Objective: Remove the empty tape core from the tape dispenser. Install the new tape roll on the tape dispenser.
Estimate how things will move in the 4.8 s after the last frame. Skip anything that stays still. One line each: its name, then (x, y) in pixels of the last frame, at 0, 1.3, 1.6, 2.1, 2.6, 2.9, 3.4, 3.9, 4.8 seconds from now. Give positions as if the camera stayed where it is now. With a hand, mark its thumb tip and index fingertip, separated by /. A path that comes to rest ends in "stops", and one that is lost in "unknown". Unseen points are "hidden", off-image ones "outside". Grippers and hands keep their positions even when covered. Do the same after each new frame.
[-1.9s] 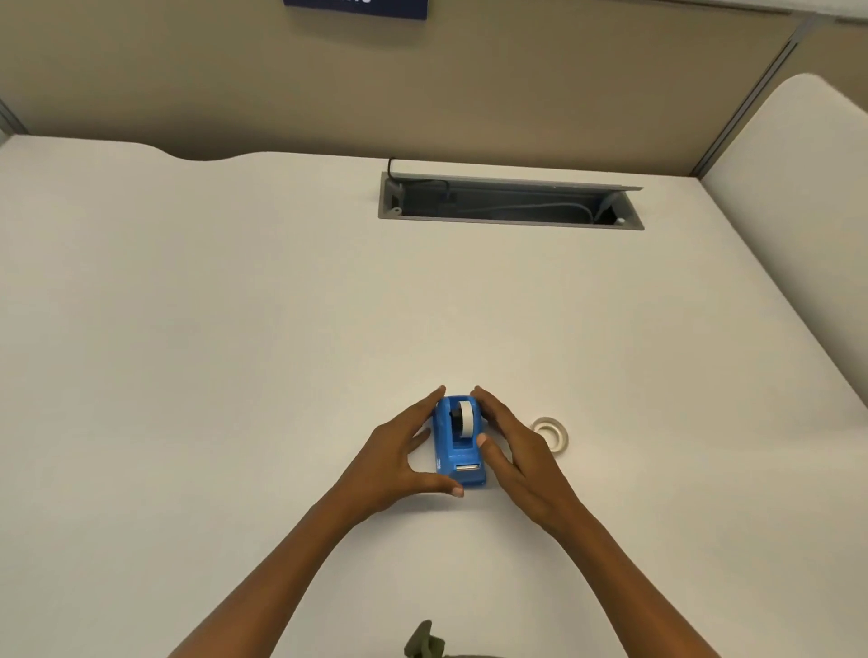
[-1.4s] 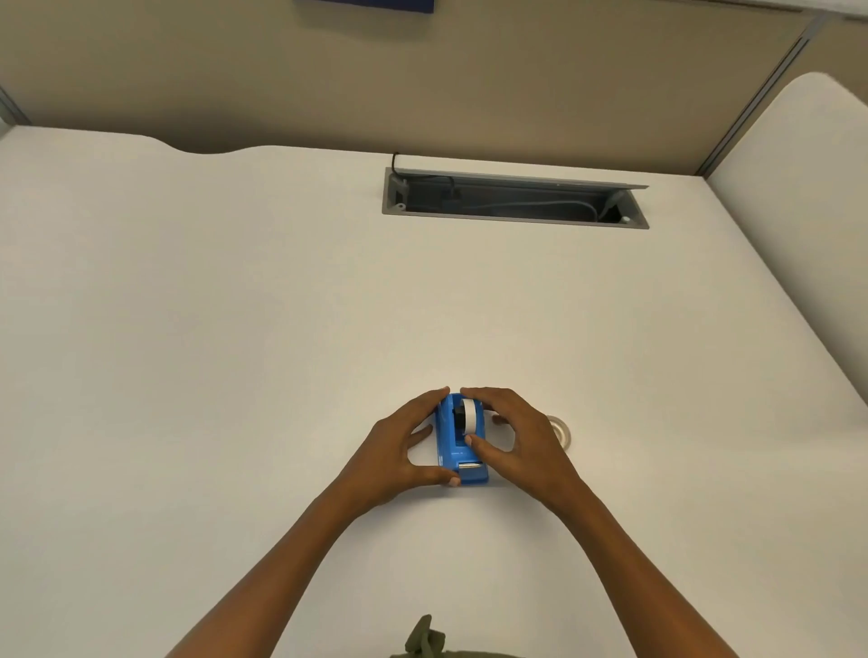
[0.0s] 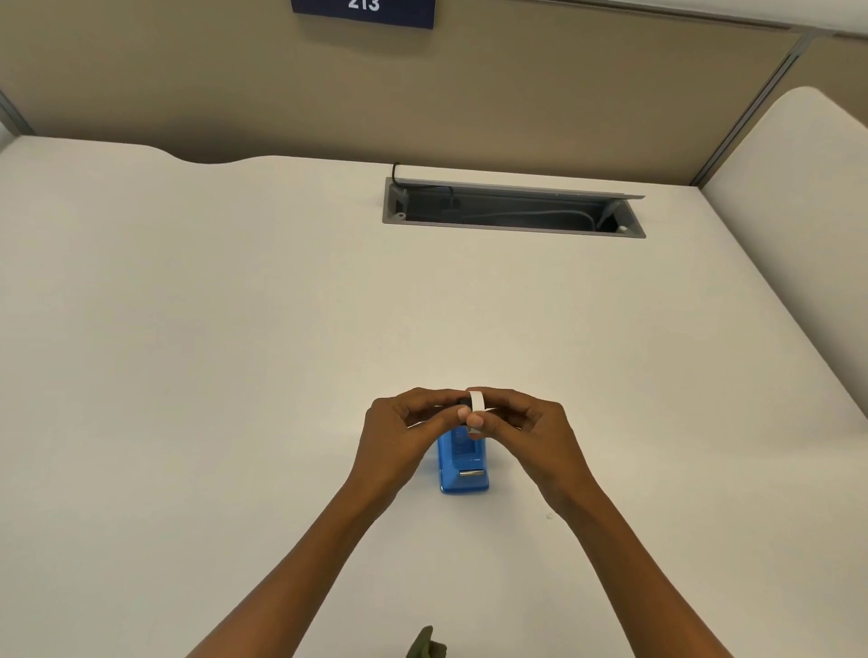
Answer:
empty white tape core: (477, 403) (478, 364) stops
black dispenser spindle: (465, 403) (440, 391) (442, 394) (458, 405) (483, 416) (478, 419) (472, 450) (461, 418) (458, 423)
clear tape roll: (551, 442) (551, 442) (551, 442) (544, 440) (499, 419) (487, 424) (480, 454) (471, 416) (467, 419)
left hand: (466, 405)/(469, 389) (431, 385)/(434, 376) (434, 390)/(436, 374) (456, 411)/(453, 389) (477, 427)/(476, 399) (478, 431)/(481, 404) (474, 457)/(476, 432) (445, 425)/(445, 400) (459, 433)/(462, 400)
right hand: (469, 415)/(468, 390) (460, 376)/(477, 345) (509, 409)/(503, 388) (552, 454)/(529, 419) (495, 441)/(491, 384) (485, 449)/(479, 393) (479, 479)/(472, 427) (463, 438)/(464, 388) (460, 434)/(460, 390)

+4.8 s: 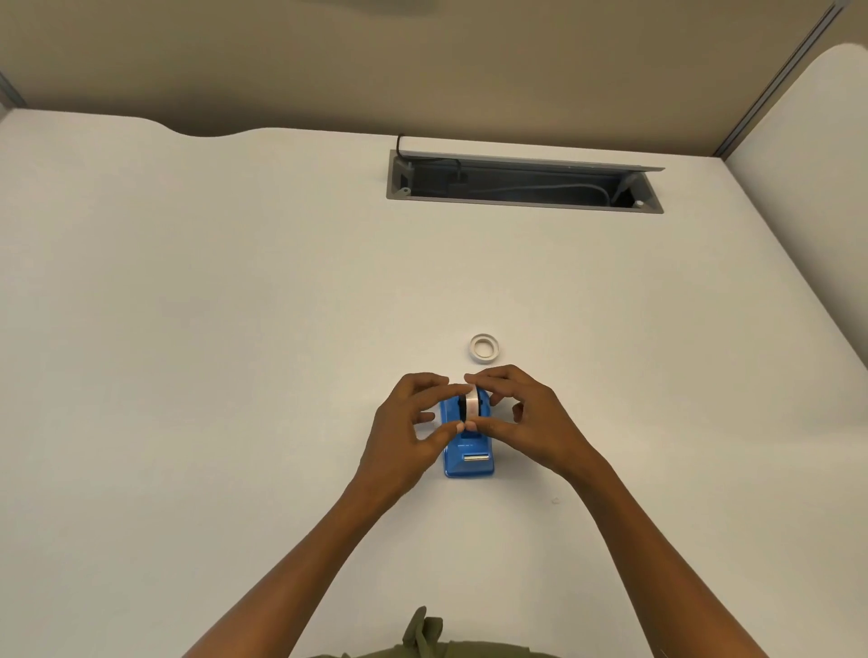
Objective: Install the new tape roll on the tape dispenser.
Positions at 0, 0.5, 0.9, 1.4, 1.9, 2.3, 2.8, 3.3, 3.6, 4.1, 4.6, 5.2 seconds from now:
right hand: (465, 418)/(466, 374) (484, 408)/(482, 378) (486, 414)/(470, 385) (469, 413)/(471, 384) (470, 390)/(469, 382) (493, 402)/(474, 388) (469, 413)/(472, 384) (471, 392)/(471, 382) (477, 406)/(473, 390) (473, 408)/(476, 387) (473, 401)/(476, 391) (475, 420)/(476, 402)

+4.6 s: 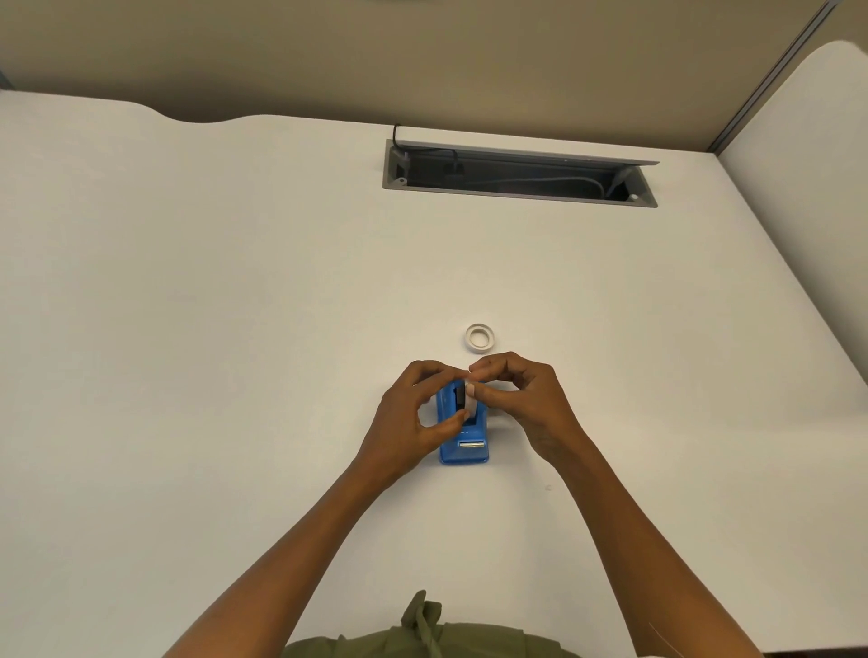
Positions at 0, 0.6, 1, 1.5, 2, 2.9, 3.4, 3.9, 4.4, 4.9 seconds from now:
right hand: (469, 388)/(472, 379) (471, 407)/(472, 389) (477, 407)/(474, 392) (477, 400)/(476, 389) (477, 398)/(475, 390) (474, 401)/(473, 391) (474, 391)/(474, 388) (471, 398)/(475, 389) (474, 396)/(475, 391) (466, 396)/(472, 389)

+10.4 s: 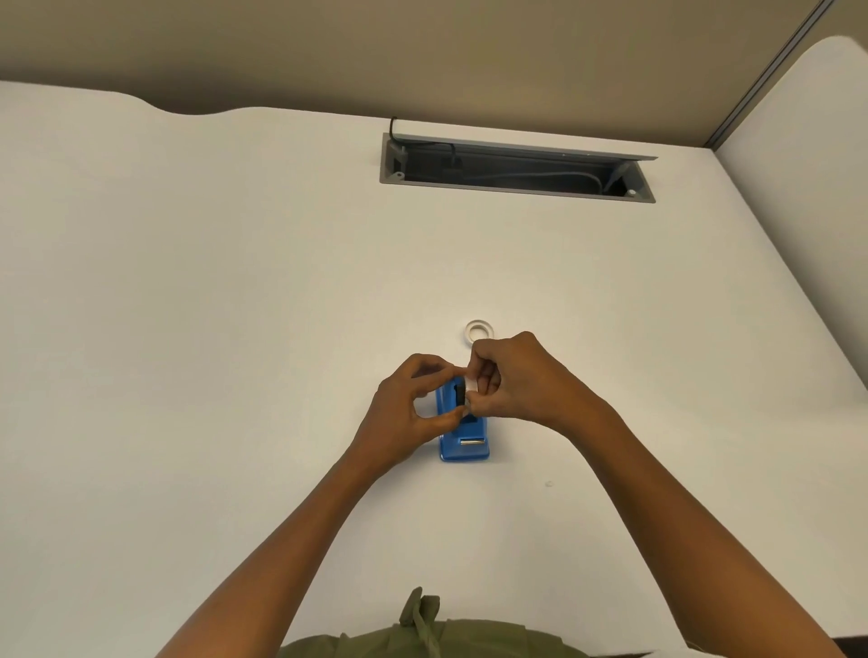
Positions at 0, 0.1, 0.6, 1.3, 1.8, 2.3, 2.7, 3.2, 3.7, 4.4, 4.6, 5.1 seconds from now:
right hand: (476, 398)/(472, 385) (479, 398)/(475, 386) (479, 389)/(476, 385) (481, 405)/(476, 385) (479, 396)/(478, 384) (481, 382)/(477, 384) (469, 390)/(477, 382) (470, 384)/(473, 386) (470, 378)/(469, 383) (468, 383)/(470, 380) (471, 385)/(469, 384) (464, 386)/(466, 381)

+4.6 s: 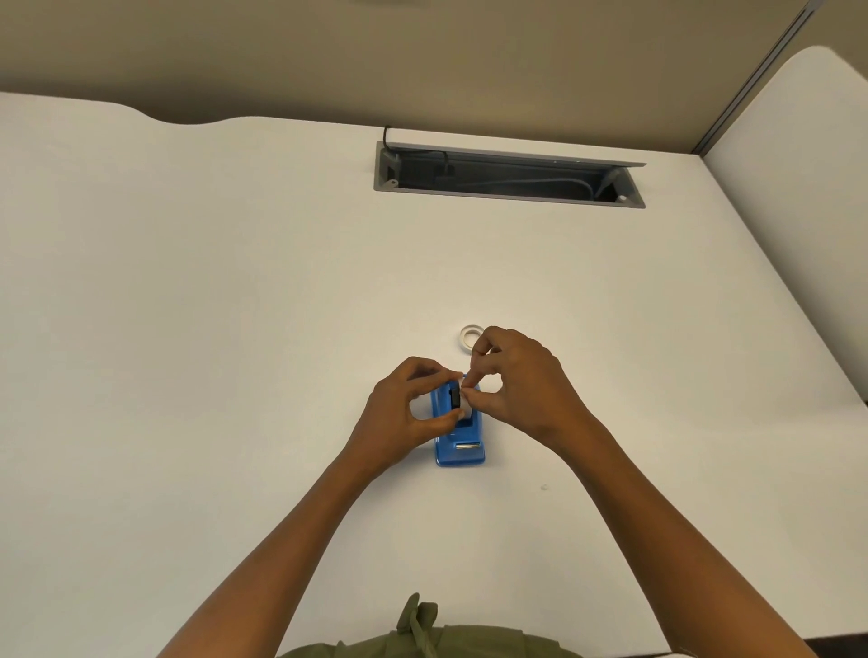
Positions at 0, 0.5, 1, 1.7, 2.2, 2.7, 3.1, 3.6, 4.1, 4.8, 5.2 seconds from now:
left hand: (460, 410)/(461, 374) (463, 410)/(464, 373) (463, 410)/(462, 375) (462, 412)/(462, 373) (461, 412)/(460, 373) (465, 412)/(465, 375) (464, 413)/(463, 373) (478, 449)/(460, 351) (471, 462)/(471, 373) stops
right hand: (466, 390)/(464, 389) (459, 391)/(460, 385) (466, 382)/(469, 379) (467, 383)/(468, 390) (467, 377)/(469, 382) (464, 401)/(465, 384) (463, 383)/(466, 386) (471, 396)/(470, 392) (475, 415)/(475, 407) (481, 429)/(488, 422) (482, 443)/(486, 435)

